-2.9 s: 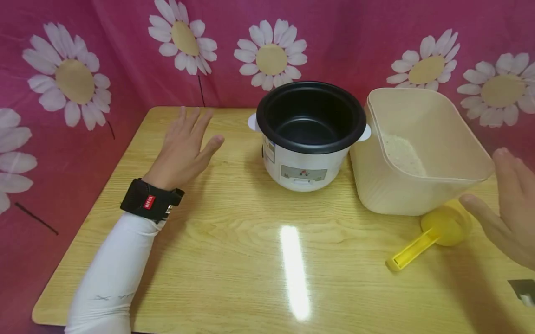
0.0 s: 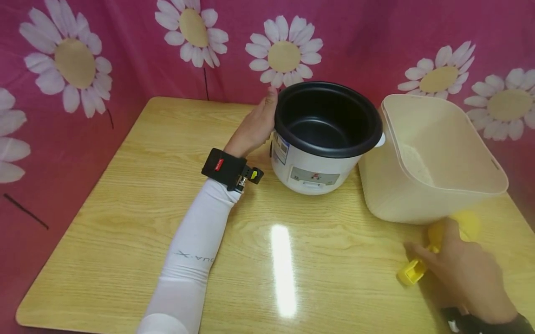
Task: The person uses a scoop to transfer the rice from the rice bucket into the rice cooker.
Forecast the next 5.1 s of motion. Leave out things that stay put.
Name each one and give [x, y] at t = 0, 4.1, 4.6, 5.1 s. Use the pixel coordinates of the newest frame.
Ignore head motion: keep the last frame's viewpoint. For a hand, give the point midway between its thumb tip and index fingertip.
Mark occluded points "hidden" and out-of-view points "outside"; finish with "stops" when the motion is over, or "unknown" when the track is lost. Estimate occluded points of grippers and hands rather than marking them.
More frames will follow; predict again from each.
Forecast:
yellow plastic scoop: [442, 240] hidden hidden [431, 151]
left hand: [281, 96] [276, 114] stops

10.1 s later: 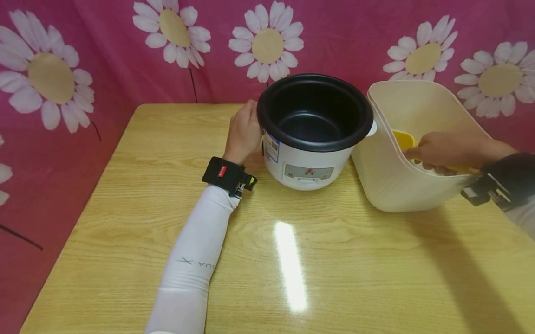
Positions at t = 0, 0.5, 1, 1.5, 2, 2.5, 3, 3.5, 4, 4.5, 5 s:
yellow plastic scoop: [406, 145] [406, 141] [407, 138] [406, 136] [407, 134] [412, 130] [424, 124] [437, 119] [443, 113] [439, 104] [404, 96]
right hand: [408, 166] [408, 162] [404, 158] [404, 153] [409, 148] [412, 142] [424, 138] [440, 134] [450, 129] [444, 120] [407, 113]

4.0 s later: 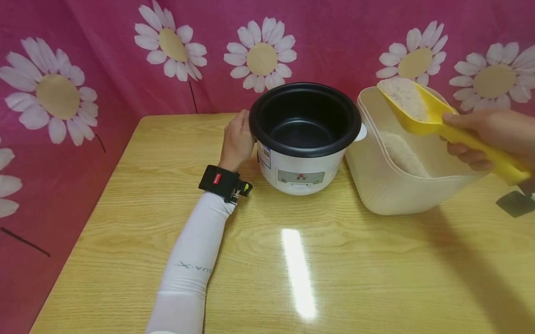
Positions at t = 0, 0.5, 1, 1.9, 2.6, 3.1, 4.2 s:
yellow plastic scoop: [431, 115] [426, 106] [391, 100] [339, 107] [336, 110] [340, 112] [342, 107]
right hand: [439, 130] [432, 122] [395, 116] [351, 120] [349, 122] [353, 128] [353, 124]

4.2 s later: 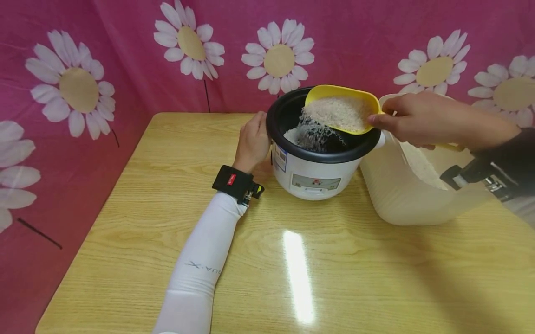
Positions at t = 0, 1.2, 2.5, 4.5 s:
yellow plastic scoop: [363, 112] [369, 94] [430, 71] [429, 137]
right hand: [374, 130] [389, 113] [452, 94] [451, 157]

